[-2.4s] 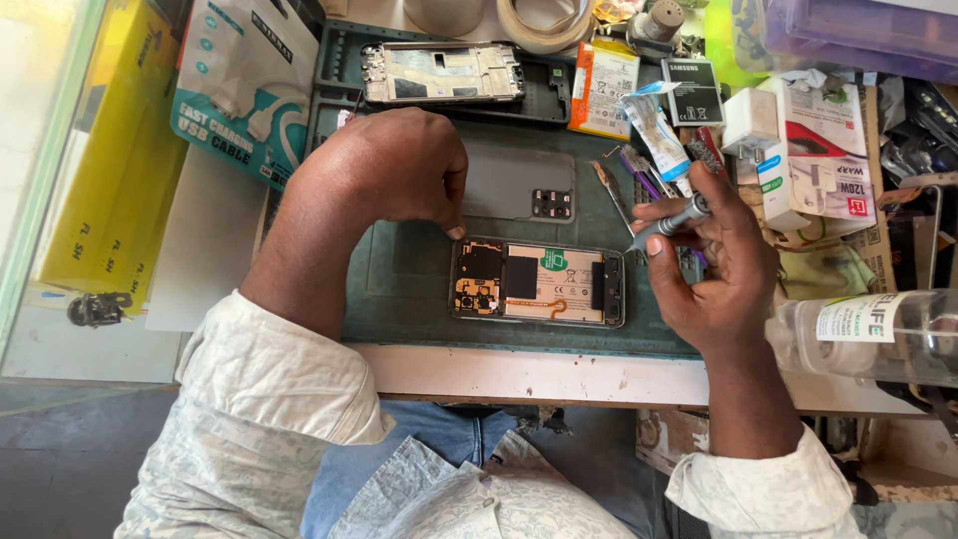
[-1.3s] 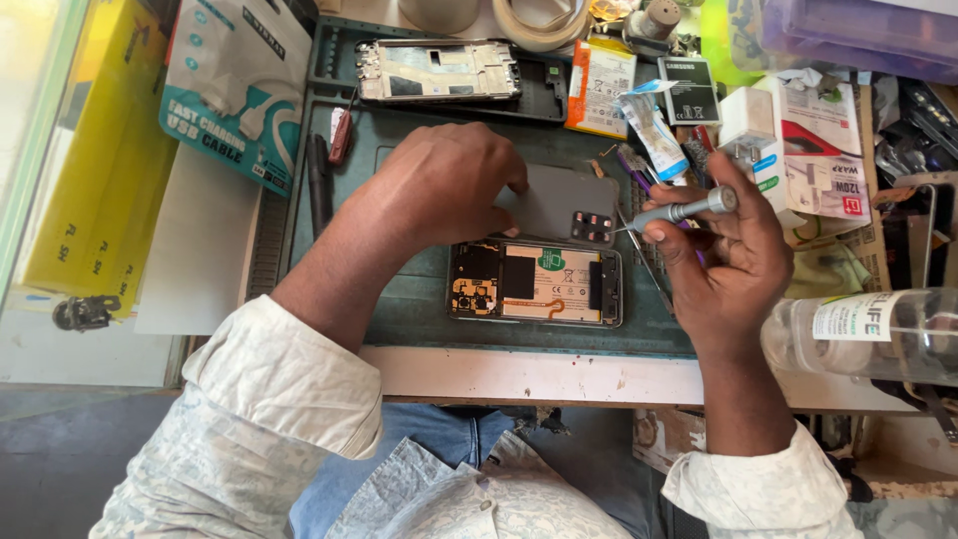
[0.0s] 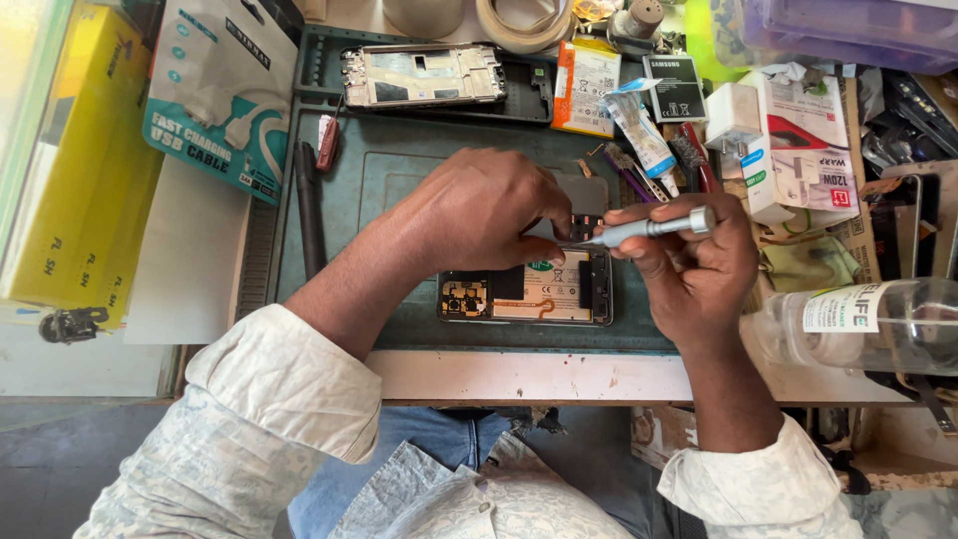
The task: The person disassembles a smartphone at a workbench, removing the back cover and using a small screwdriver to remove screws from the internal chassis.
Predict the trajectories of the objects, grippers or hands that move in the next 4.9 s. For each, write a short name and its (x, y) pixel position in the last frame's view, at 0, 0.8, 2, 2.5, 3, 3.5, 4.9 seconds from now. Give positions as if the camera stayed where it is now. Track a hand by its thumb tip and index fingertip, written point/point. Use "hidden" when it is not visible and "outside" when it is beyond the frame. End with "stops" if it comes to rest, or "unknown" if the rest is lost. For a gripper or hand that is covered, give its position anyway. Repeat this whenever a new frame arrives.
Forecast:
small grey precision screwdriver: (647, 229) (659, 226) (651, 230) (649, 232) (645, 233) (635, 235) (635, 214)
left hand: (552, 257)/(559, 232) (493, 199)/(492, 187) (500, 181)/(488, 165) (499, 182)/(489, 164) (499, 186)/(490, 169) (499, 188)/(491, 168) (510, 200)/(505, 183)
right hand: (636, 240)/(666, 213) (631, 231)/(675, 174) (622, 237)/(658, 183) (624, 231)/(652, 180) (624, 240)/(641, 187) (607, 246)/(643, 176) (610, 225)/(627, 151)

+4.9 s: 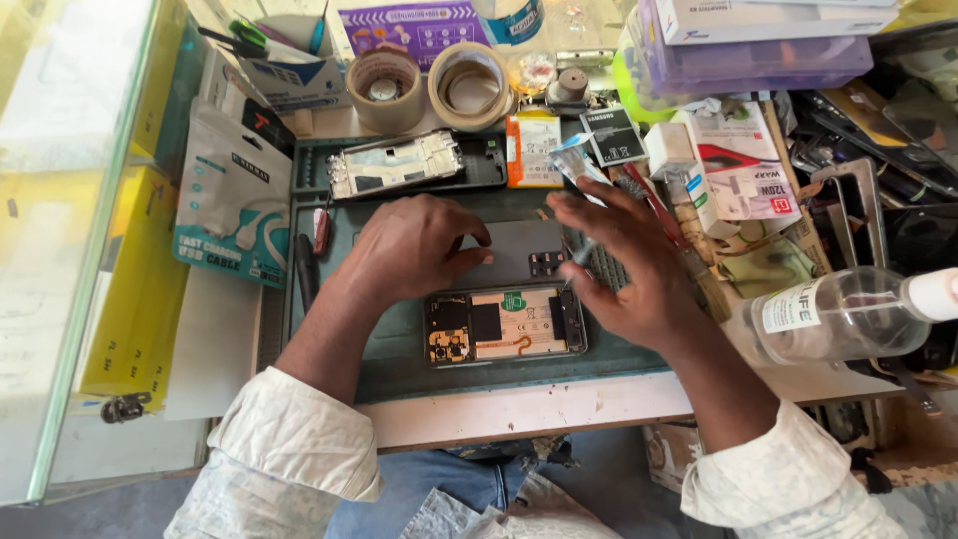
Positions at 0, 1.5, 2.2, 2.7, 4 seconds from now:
left hand: (482, 259)/(477, 244) (470, 241)/(459, 234) (464, 233)/(455, 226) (466, 230)/(457, 223) (511, 296)/(516, 273)
right hand: (567, 267)/(560, 206) (584, 272)/(566, 221) (583, 274)/(570, 227) (563, 271)/(543, 228) (580, 261)/(596, 200)

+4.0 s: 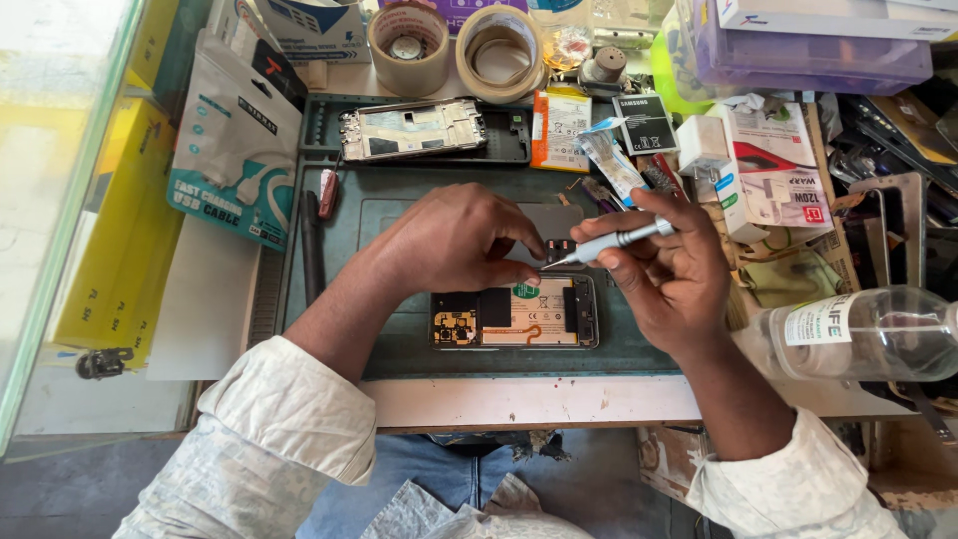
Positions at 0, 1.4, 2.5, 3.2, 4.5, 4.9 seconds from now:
small grey precision screwdriver: (609, 243) (630, 267) (628, 271) (631, 272) (626, 290) (619, 291)
left hand: (528, 282)/(535, 258) (468, 236)/(466, 221) (471, 239)/(468, 218) (476, 238)/(469, 220) stops
right hand: (608, 253)/(636, 190) (601, 283)/(622, 233) (595, 292)/(620, 242) (594, 293)/(622, 245) (591, 317)/(613, 270) (598, 313)/(587, 279)

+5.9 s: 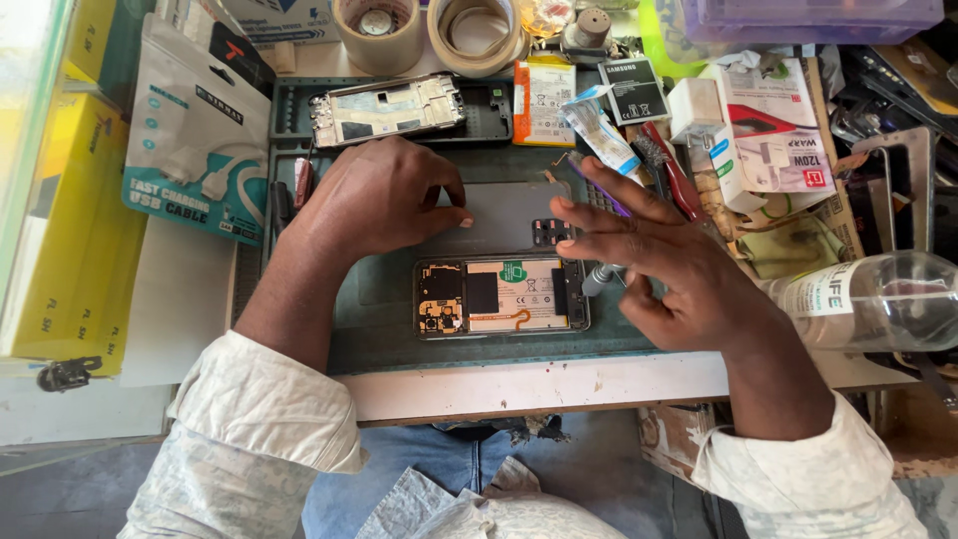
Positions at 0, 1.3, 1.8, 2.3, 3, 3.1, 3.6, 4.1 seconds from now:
small grey precision screwdriver: (600, 277) (601, 268) (601, 266) (598, 276) (602, 266) (604, 264) (623, 233) (613, 248)
left hand: (463, 221)/(451, 202) (461, 221)/(448, 204) (462, 220)/(449, 203) (462, 220)/(449, 203) (465, 221)/(452, 204) (463, 221)/(453, 205) (486, 234)/(469, 213) (486, 233)/(469, 217)
right hand: (593, 294)/(567, 234) (603, 290)/(577, 221) (609, 274)/(572, 225) (580, 304)/(558, 240) (595, 291)/(576, 221) (598, 287)/(579, 222) (617, 255)/(623, 166) (604, 275)/(594, 195)

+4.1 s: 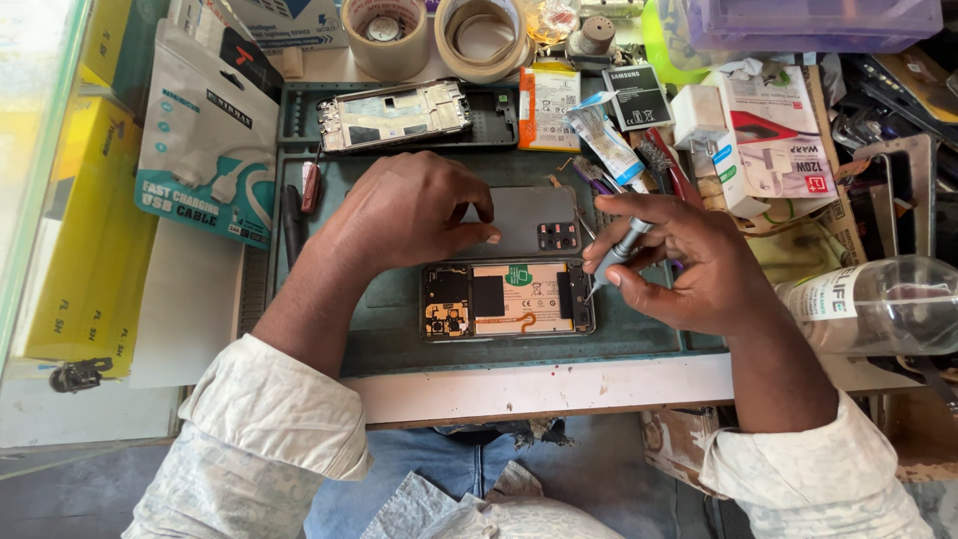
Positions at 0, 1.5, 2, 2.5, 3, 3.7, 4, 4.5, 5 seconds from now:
small grey precision screwdriver: (620, 252) (614, 286) (614, 272) (613, 263) (620, 263) (615, 263) (632, 252) (619, 293) (592, 296)
right hand: (611, 278)/(602, 199) (604, 311)/(585, 268) (603, 292)/(584, 248) (605, 292)/(598, 208) (611, 291)/(607, 199) (609, 289)/(597, 212) (621, 280)/(615, 206) (598, 311)/(603, 292) (592, 311)/(602, 292)

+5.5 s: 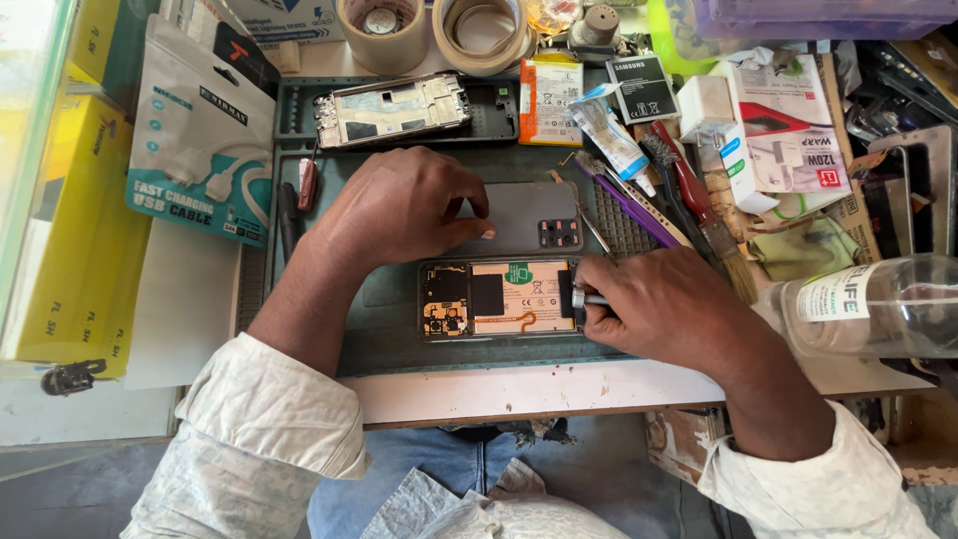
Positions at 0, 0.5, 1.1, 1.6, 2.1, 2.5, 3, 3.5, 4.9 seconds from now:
small grey precision screwdriver: (587, 298) (586, 296) (581, 277) (596, 267) (644, 252) (646, 221) (641, 282) (638, 301) (611, 310)
left hand: (484, 232)/(470, 215) (487, 233)/(471, 217) (556, 288)/(561, 276) (525, 243)/(528, 239) (445, 219)/(448, 209) (440, 206)/(445, 191) (465, 240)/(426, 208) (453, 215)/(422, 194) (453, 215)/(432, 199)
right hand: (594, 304)/(603, 285) (592, 305)/(599, 283) (558, 290)/(586, 262) (569, 263)/(569, 240) (638, 208)/(603, 216) (623, 250)/(628, 172) (611, 312)/(630, 235) (612, 323)/(636, 260) (596, 317)/(602, 271)

